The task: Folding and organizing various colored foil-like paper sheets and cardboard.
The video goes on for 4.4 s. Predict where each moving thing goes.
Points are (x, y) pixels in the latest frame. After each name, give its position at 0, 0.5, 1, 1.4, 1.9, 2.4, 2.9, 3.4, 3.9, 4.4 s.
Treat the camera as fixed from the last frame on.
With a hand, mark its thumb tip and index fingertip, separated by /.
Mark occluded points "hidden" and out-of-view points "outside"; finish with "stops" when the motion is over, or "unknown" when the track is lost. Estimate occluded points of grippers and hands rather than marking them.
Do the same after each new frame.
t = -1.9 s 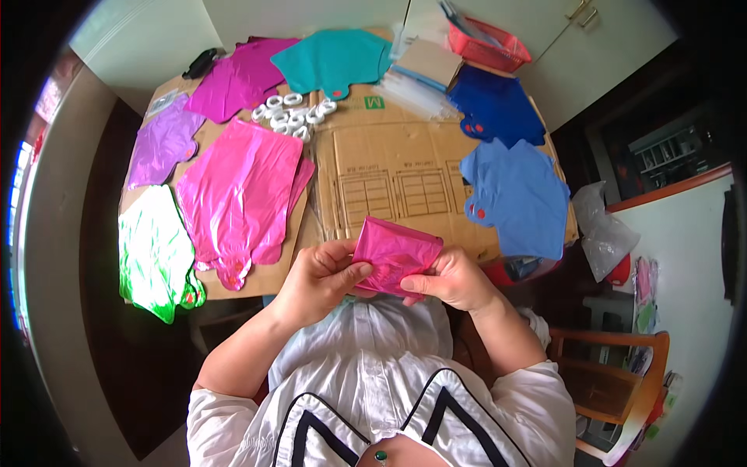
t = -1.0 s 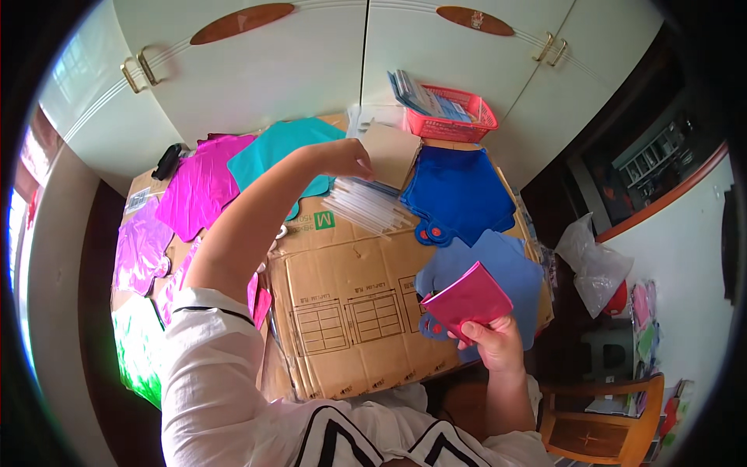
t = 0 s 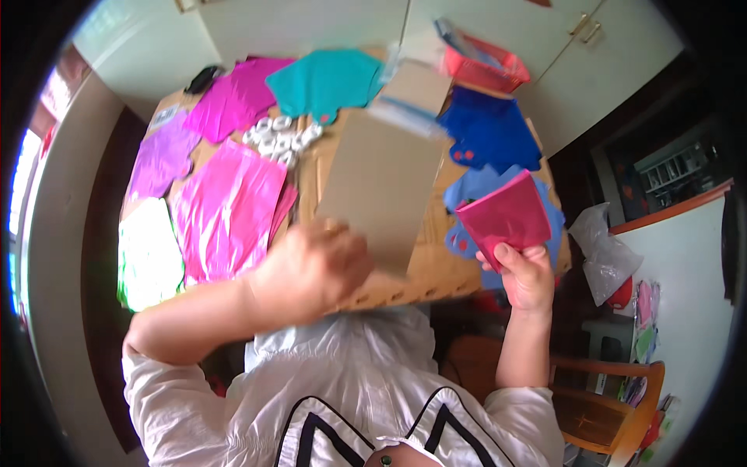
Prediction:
folded pink foil balloon: (507, 217) (360, 286) (360, 283) (351, 264) (351, 264) (340, 289) (363, 284) (354, 265) (346, 285) (340, 285)
cardboard backing card with blue barcode flap: (379, 193) (333, 289) (339, 284) (340, 275) (344, 277) (349, 286) (348, 289) (356, 275) (354, 280) (349, 280)
left hand: (353, 274)/(357, 263) (345, 335)/(349, 318) (350, 306)/(359, 310) (345, 305)/(358, 308) (339, 302)/(366, 304) (335, 296)/(362, 299) (346, 299)/(366, 300) stops
right hand: (503, 242)/(494, 227) (371, 302)/(367, 289) (376, 311)/(378, 284) (347, 323)/(316, 290) (347, 327)/(321, 274) (355, 320)/(332, 276) (385, 273)/(376, 219) (345, 332)/(326, 273) (345, 330)/(341, 255) (348, 326)/(333, 266)

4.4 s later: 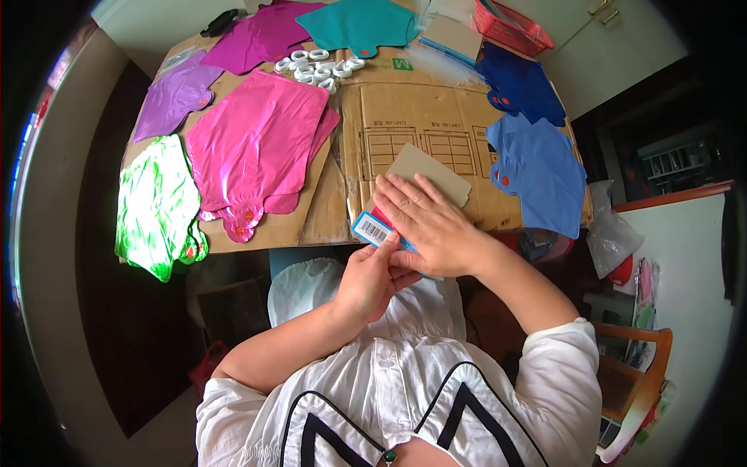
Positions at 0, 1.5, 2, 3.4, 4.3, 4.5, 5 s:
folded pink foil balloon: (385, 215) (394, 206) (410, 233) (383, 242) (371, 242) (365, 241) (366, 249)
cardboard backing card with blue barcode flap: (417, 194) (412, 203) (420, 221) (389, 222) (387, 221) (379, 219) (378, 228)
clear plastic bag: hidden hidden hidden hidden (432, 20) (419, 25) (435, 36)
left hand: (393, 232)/(412, 240) (386, 248)/(401, 249) (389, 252)/(406, 252) (371, 259)/(384, 257) (355, 256)/(352, 278) (349, 255)/(349, 274) (348, 262)/(354, 278)
right hand: (395, 259)/(382, 190) (376, 277)/(354, 219) (341, 85)/(339, 82) (392, 246)/(387, 240) (425, 17)/(433, 17) (420, 26)/(426, 23) (422, 15)/(426, 22)

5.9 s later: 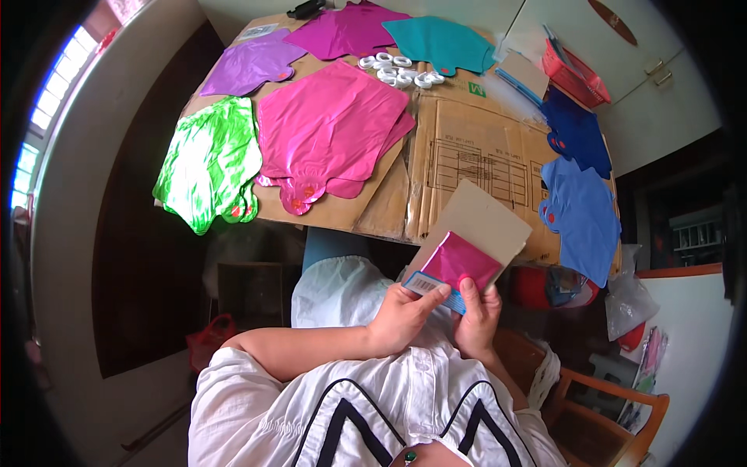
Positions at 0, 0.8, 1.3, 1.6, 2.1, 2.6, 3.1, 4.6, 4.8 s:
folded pink foil balloon: (460, 265) (486, 296) (481, 279) (492, 274) (478, 293) (480, 288) (469, 285) (459, 300) (456, 294)
cardboard backing card with blue barcode flap: (469, 243) (477, 282) (471, 267) (488, 261) (477, 278) (478, 276) (469, 272) (448, 289) (446, 283)
clear plastic bag: (479, 175) (482, 188) (482, 188) (482, 175) (490, 194) (488, 198) (483, 187) (456, 179) (456, 182)
left hand: (446, 287)/(454, 285) (461, 210)/(464, 202) (452, 201)/(454, 194) (444, 218)/(449, 212) (439, 232)/(460, 213) (430, 230)/(454, 210) (443, 230)/(460, 212) (426, 216)/(434, 210) (425, 216)/(431, 209)
right hand: (467, 282)/(462, 271) (504, 298)/(501, 300) (499, 278)/(498, 285) (507, 278)/(501, 282) (492, 300)/(485, 304) (496, 295)/(489, 297) (483, 291)/(475, 289) (476, 297)/(470, 300) (472, 294)/(471, 298)

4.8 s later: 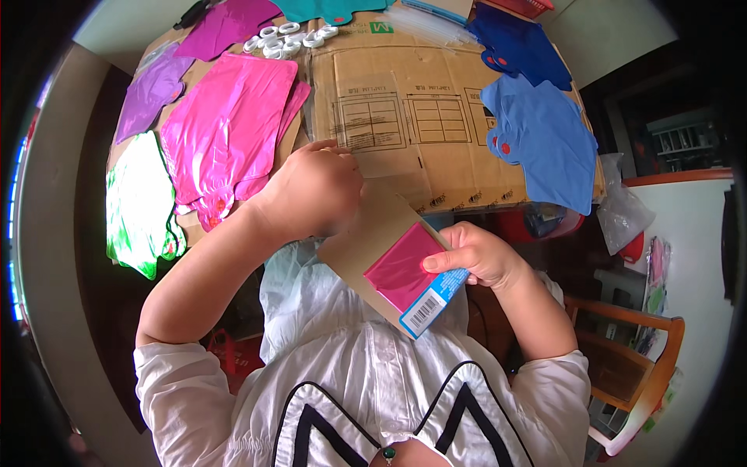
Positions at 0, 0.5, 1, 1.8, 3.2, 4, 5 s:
folded pink foil balloon: (407, 266) (412, 261) (405, 247) (395, 244) (400, 238) (380, 227) (365, 187)
cardboard backing card with blue barcode flap: (392, 257) (404, 243) (402, 230) (391, 231) (373, 226) (375, 215) (361, 177)
clear plastic bag: (373, 140) (380, 139) (383, 152) (380, 160) (369, 161) (371, 162) (356, 159)
left hand: (348, 188)/(352, 179) (345, 195)/(355, 186) (352, 223)/(359, 209) (347, 228)/(352, 220) (385, 226)/(392, 205) (360, 242)/(368, 233) (355, 235)/(374, 227)
right hand: (425, 263)/(426, 266) (430, 264)/(423, 269) (419, 254)/(419, 258) (409, 250)/(410, 247) (394, 247)/(397, 243) (400, 236)/(428, 222) (387, 237)/(377, 217)

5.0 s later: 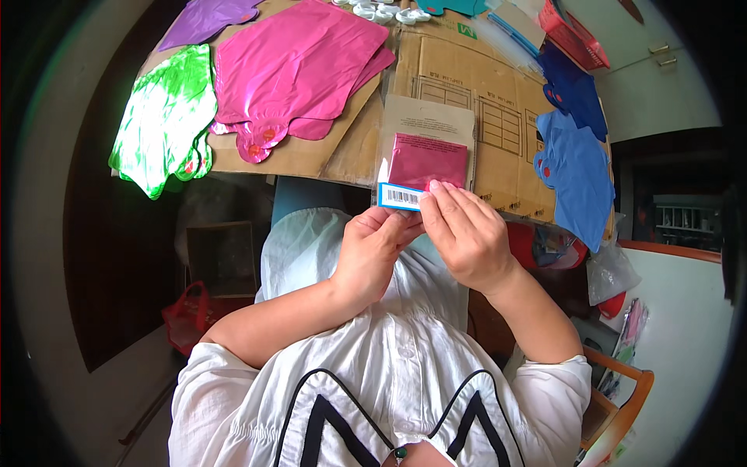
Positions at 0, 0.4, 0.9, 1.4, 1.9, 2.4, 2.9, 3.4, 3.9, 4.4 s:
folded pink foil balloon: (427, 163) (423, 168) (446, 194) (446, 191) (445, 179) (436, 190) (447, 171) (447, 170) (460, 169) (454, 184)
cardboard backing card with blue barcode flap: (426, 152) (419, 156) (447, 179) (450, 176) (448, 164) (437, 173) (444, 162) (444, 160) (453, 158) (447, 171)
clear plastic bag: (427, 134) (418, 139) (447, 173) (450, 173) (448, 164) (437, 173) (444, 162) (444, 160) (453, 158) (447, 171)
left hand: (402, 206)/(422, 204) (397, 207)/(413, 202) (411, 222)/(426, 226) (406, 212)/(416, 220) (413, 220)/(417, 215) (412, 241)/(405, 255) (433, 211)/(453, 195) (438, 226)/(466, 209) (434, 225)/(457, 182) (450, 115)/(441, 113)
right hand: (435, 217)/(432, 194) (440, 222)/(434, 203) (471, 227)/(478, 212) (471, 222)/(463, 229) (461, 228)/(453, 227) (463, 227)/(456, 228) (459, 224)/(457, 219) (462, 222)/(459, 220) (464, 222)/(454, 220) (472, 232)/(464, 226)

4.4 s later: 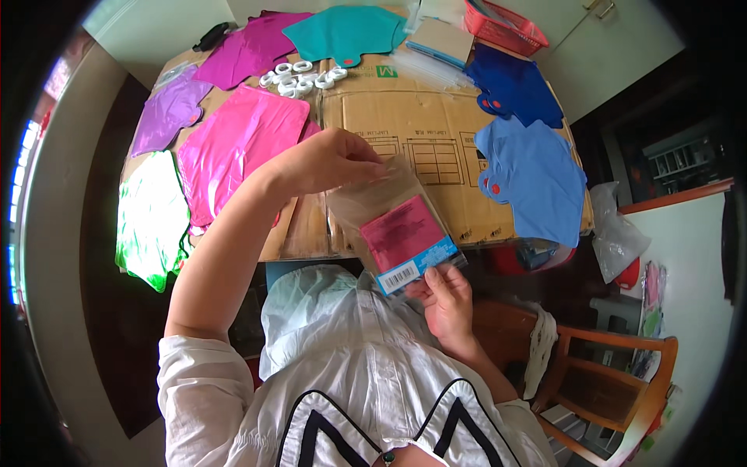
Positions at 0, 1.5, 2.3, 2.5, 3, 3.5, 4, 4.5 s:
folded pink foil balloon: (402, 232) (414, 216) (392, 227) (387, 233) (380, 233) (393, 228) (395, 227) (388, 213)
cardboard backing card with blue barcode flap: (392, 222) (379, 198) (370, 218) (371, 218) (370, 221) (370, 218) (371, 215) (377, 206)
clear plastic bag: (392, 222) (379, 198) (370, 218) (371, 218) (370, 221) (370, 218) (371, 215) (377, 208)
left hand: (379, 172)/(375, 169) (414, 246)/(429, 199) (393, 209)/(397, 185) (389, 203)/(397, 187) (388, 194)/(393, 186) (388, 212)/(398, 186) (388, 224)/(399, 180) (377, 204)/(386, 145)
right hand: (432, 270)/(424, 265) (416, 261)/(404, 260) (395, 275)/(390, 268) (397, 271)/(392, 264) (395, 277)/(387, 271) (404, 260)/(394, 268) (409, 272)/(396, 268) (408, 256)/(399, 260)

